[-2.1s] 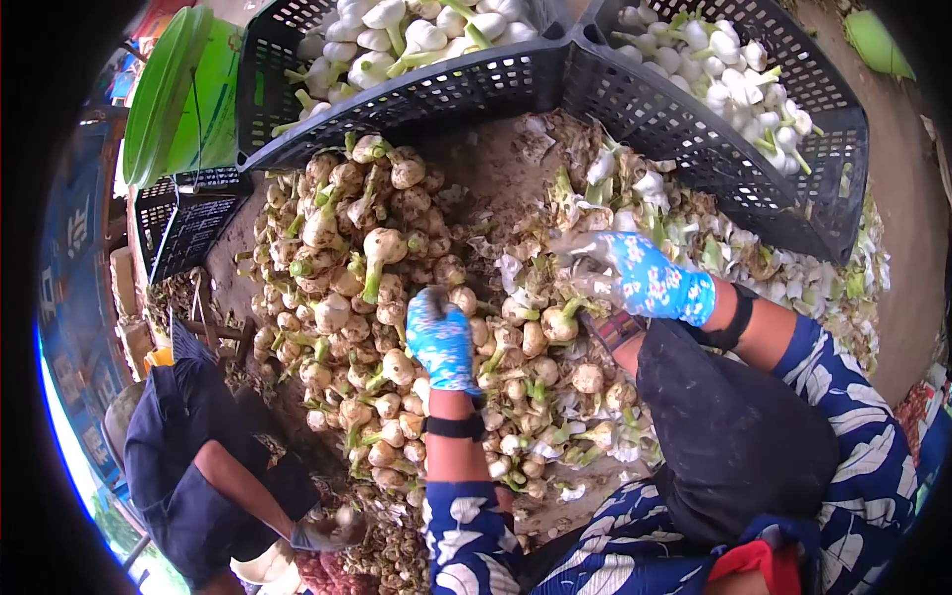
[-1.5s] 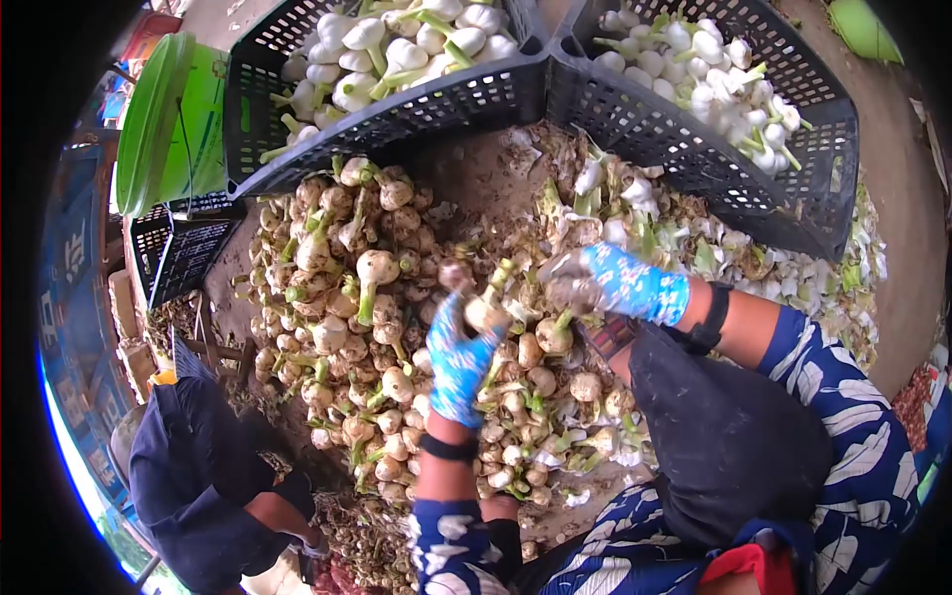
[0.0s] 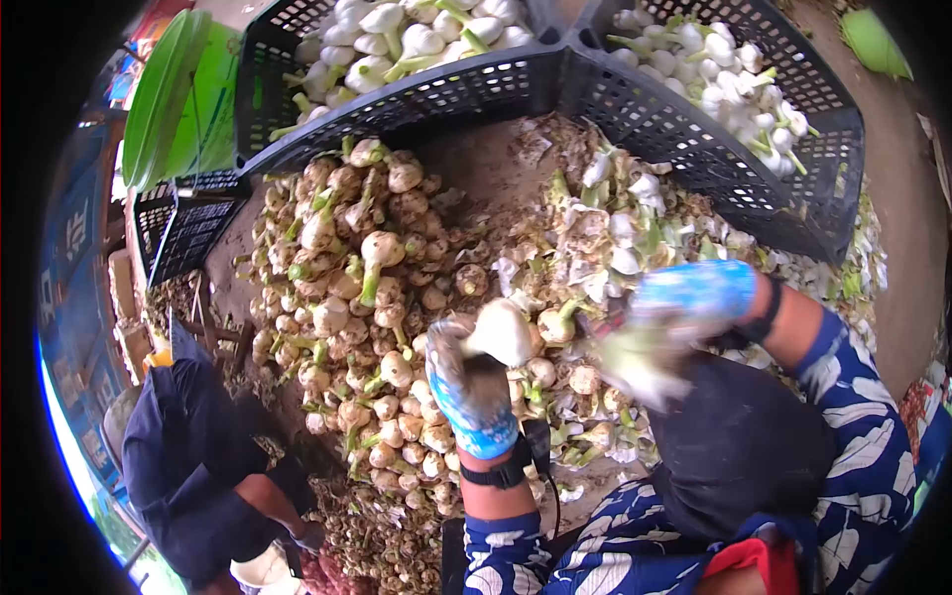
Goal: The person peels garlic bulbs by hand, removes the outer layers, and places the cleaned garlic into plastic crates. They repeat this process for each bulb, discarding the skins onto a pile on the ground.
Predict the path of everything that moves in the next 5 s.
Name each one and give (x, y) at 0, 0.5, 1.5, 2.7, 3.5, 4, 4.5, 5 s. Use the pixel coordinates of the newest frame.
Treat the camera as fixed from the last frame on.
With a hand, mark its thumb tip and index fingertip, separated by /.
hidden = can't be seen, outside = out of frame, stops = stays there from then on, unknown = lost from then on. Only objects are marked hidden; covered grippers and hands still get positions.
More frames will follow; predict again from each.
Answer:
garlic bulb with short stem: (501, 330) (526, 285) (541, 289) hidden hidden hidden hidden hidden
small garlic bulb: (472, 280) (472, 280) (472, 280) (466, 272) (545, 287) (548, 293) (545, 261) (555, 338)
left hand: (435, 345)/(459, 331) (534, 317)/(526, 305) (541, 330)/(545, 315) (478, 279)/(463, 253) (561, 298)/(521, 247) (560, 310)/(537, 259) (502, 293)/(505, 272) (509, 327)/(512, 317)
right hand: (652, 354)/(648, 342) (558, 310)/(562, 285) (579, 301)/(571, 283) (558, 286)/(535, 244) (545, 268)/(571, 273) (574, 290)/(563, 276) (581, 295)/(586, 297) (618, 311)/(612, 297)

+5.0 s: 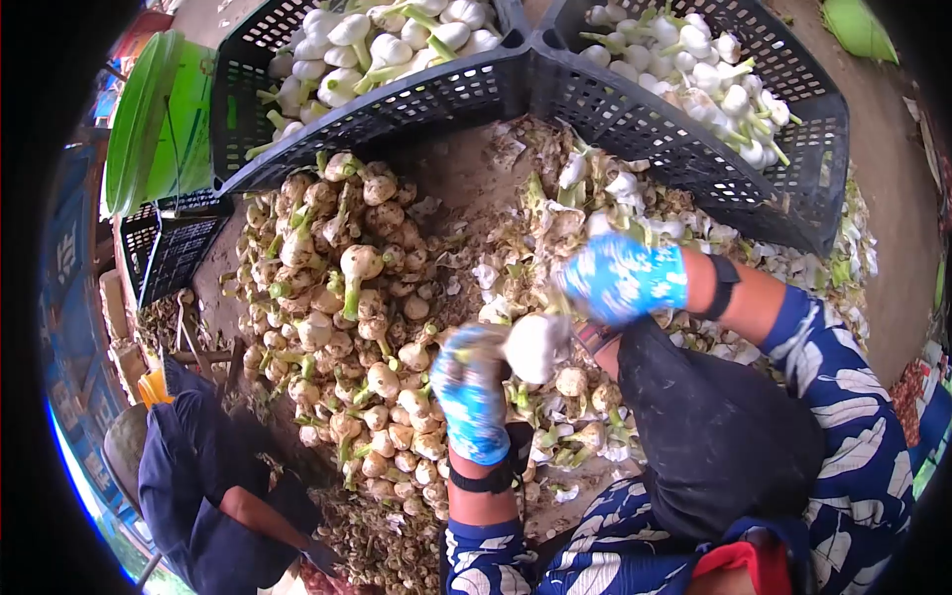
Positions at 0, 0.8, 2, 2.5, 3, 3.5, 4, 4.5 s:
small garlic bulb: (533, 347) (508, 296) (758, 28) hidden hidden hidden hidden hidden
large garlic bulb with long green stem: (360, 262) (360, 262) (360, 262) (367, 267) (509, 242) (520, 234) (535, 247) (534, 276)
left hand: (482, 340)/(486, 329) (474, 306)/(486, 285) (487, 241)/(414, 193) (372, 275)/(348, 264) (469, 279)/(472, 267) (545, 241)/(503, 233) (550, 282)/(528, 238) (535, 297)/(520, 252)
right hand: (595, 315)/(589, 301) (537, 309)/(516, 273) (573, 269)/(559, 254) (521, 276)/(501, 250) (530, 243)/(525, 232) (567, 218)/(561, 205) (557, 257)/(566, 259) (577, 244)/(555, 248)

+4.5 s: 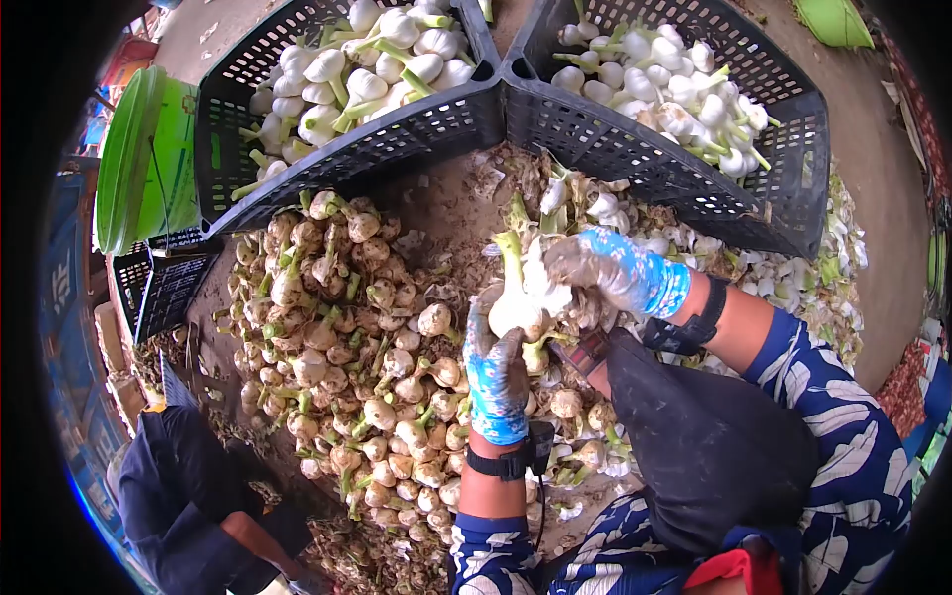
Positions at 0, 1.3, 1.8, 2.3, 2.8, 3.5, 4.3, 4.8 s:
large garlic bulb with long green stem: (516, 311) (512, 333) (512, 351) (428, 358) (380, 216) outside outside hidden
garlic bulb with green stem: hidden hidden (425, 227) (425, 227) (454, 249) (502, 287) (494, 329) (480, 313)
left hand: (519, 331)/(502, 285) (511, 353)/(486, 302) (534, 358)/(517, 329) (424, 359)/(417, 338) (289, 321)/(309, 265) (511, 296)/(469, 249) (506, 343)/(465, 291) (451, 346)/(476, 299)
right hand: (557, 276)/(537, 280) (555, 322)/(530, 310) (573, 363)/(557, 356) (651, 340)/(644, 337) (586, 310)/(559, 288) (509, 262)/(528, 267) (517, 308)/(514, 292) (535, 316)/(521, 333)

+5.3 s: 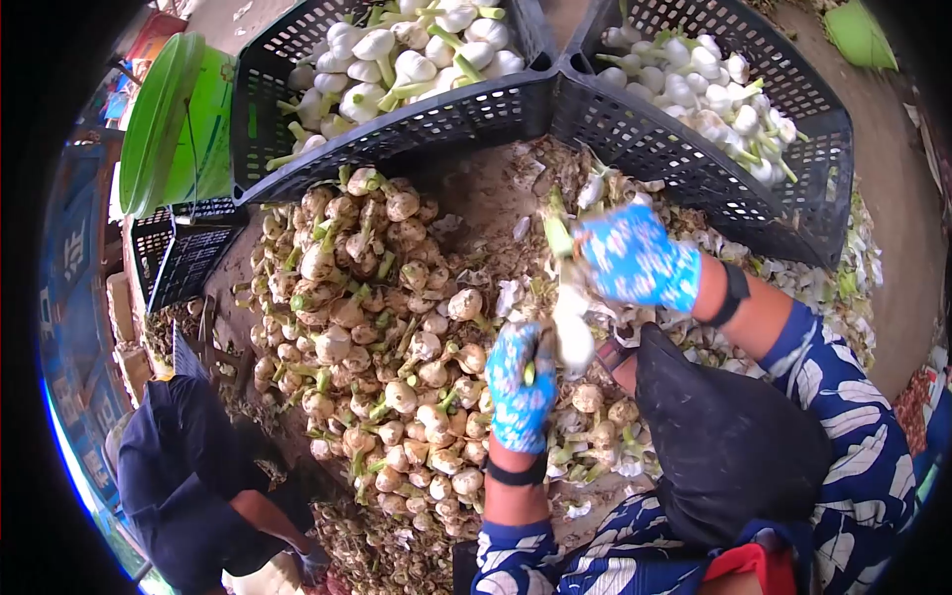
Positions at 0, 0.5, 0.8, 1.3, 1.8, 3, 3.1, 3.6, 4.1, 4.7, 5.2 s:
garlic bulb with green stem: (571, 336) (462, 329) (315, 50) hidden hidden hidden hidden hidden hidden hidden hidden
garlic bulb with thick green stem: (558, 348) (558, 348) (558, 348) (558, 348) (558, 348) (554, 342) (548, 337) (544, 367) (516, 343) (599, 361) (427, 353)
left hand: (544, 333)/(546, 324) (414, 334)/(429, 308) (257, 288)/(255, 233) (479, 531)/(474, 512) (583, 557)/(576, 543) (571, 354)/(535, 341) (568, 347)/(529, 340) (569, 386)/(512, 366) (520, 375)/(494, 360) (585, 383)/(579, 378) (418, 441)/(377, 396)
right hand: (593, 276)/(595, 267) (688, 288)/(672, 271) (556, 298)/(537, 281) (754, 366)/(755, 362) (779, 363)/(775, 310) (579, 343)/(563, 309) (569, 352)/(556, 317) (541, 359)/(561, 339) (564, 344)/(542, 336) (580, 299)/(574, 289) (653, 303)/(630, 280)

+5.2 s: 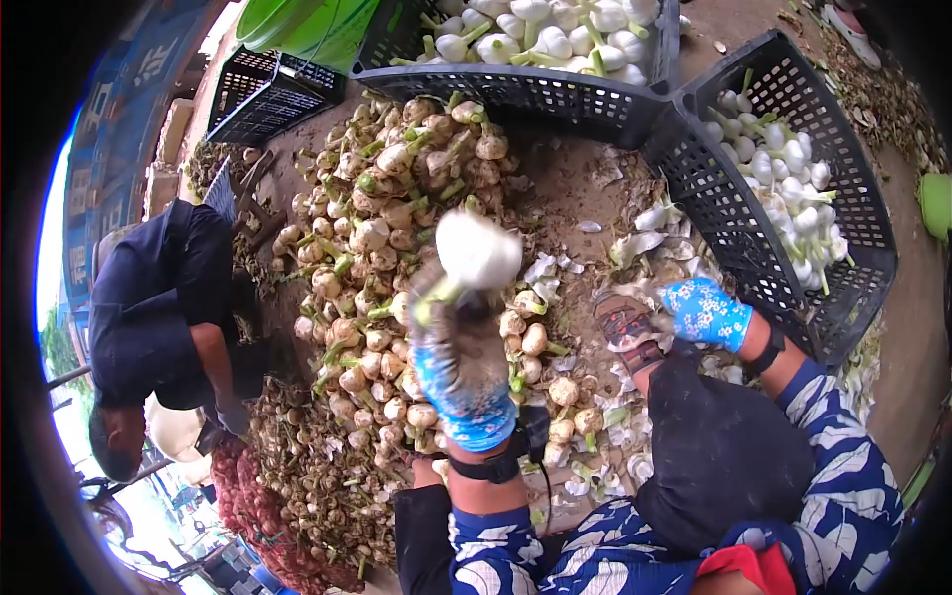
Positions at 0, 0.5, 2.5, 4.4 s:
garlic bulb with thick green stem: (479, 250) (570, 59) hidden hidden
round garlic bulb: (495, 257) (489, 256) (451, 337) hidden
left hand: (438, 312)/(420, 265) (494, 260)/(489, 244) (428, 356)/(443, 332) (488, 315)/(467, 306)
right hand: (663, 324)/(653, 297) (617, 286)/(604, 265) (665, 341)/(661, 345) (606, 205)/(578, 177)

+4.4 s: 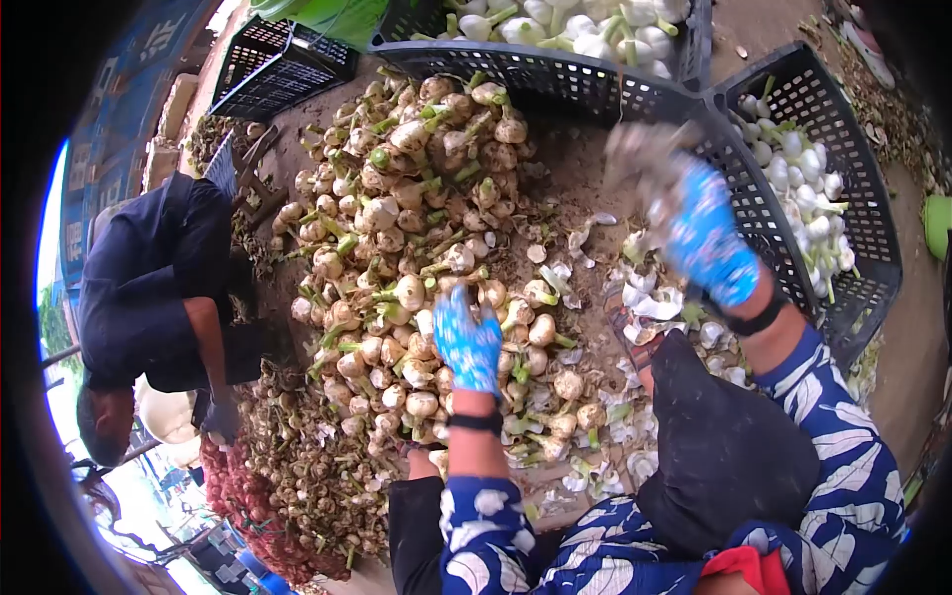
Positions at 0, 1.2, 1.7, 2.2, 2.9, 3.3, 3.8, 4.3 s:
garlic bulb: (489, 295) (583, 319) (584, 340) (508, 323) hidden hidden hidden hidden
garlic bulb with green stem: hidden hidden (532, 308) (522, 305) (514, 302) (584, 311) (598, 305) (586, 322)
left hand: (500, 303)/(478, 292) (522, 315)/(576, 296) (589, 336)/(580, 325) (469, 331)/(486, 318) (527, 323)/(514, 294) (557, 293)/(579, 282) (611, 329)/(571, 295) (592, 319)/(586, 291)
right hand: (641, 195)/(618, 164) (614, 312)/(600, 308) (635, 355)/(627, 339) (719, 329)/(693, 326) (618, 328)/(605, 306) (600, 325)/(598, 301) (612, 301)/(608, 296) (618, 321)/(608, 307)

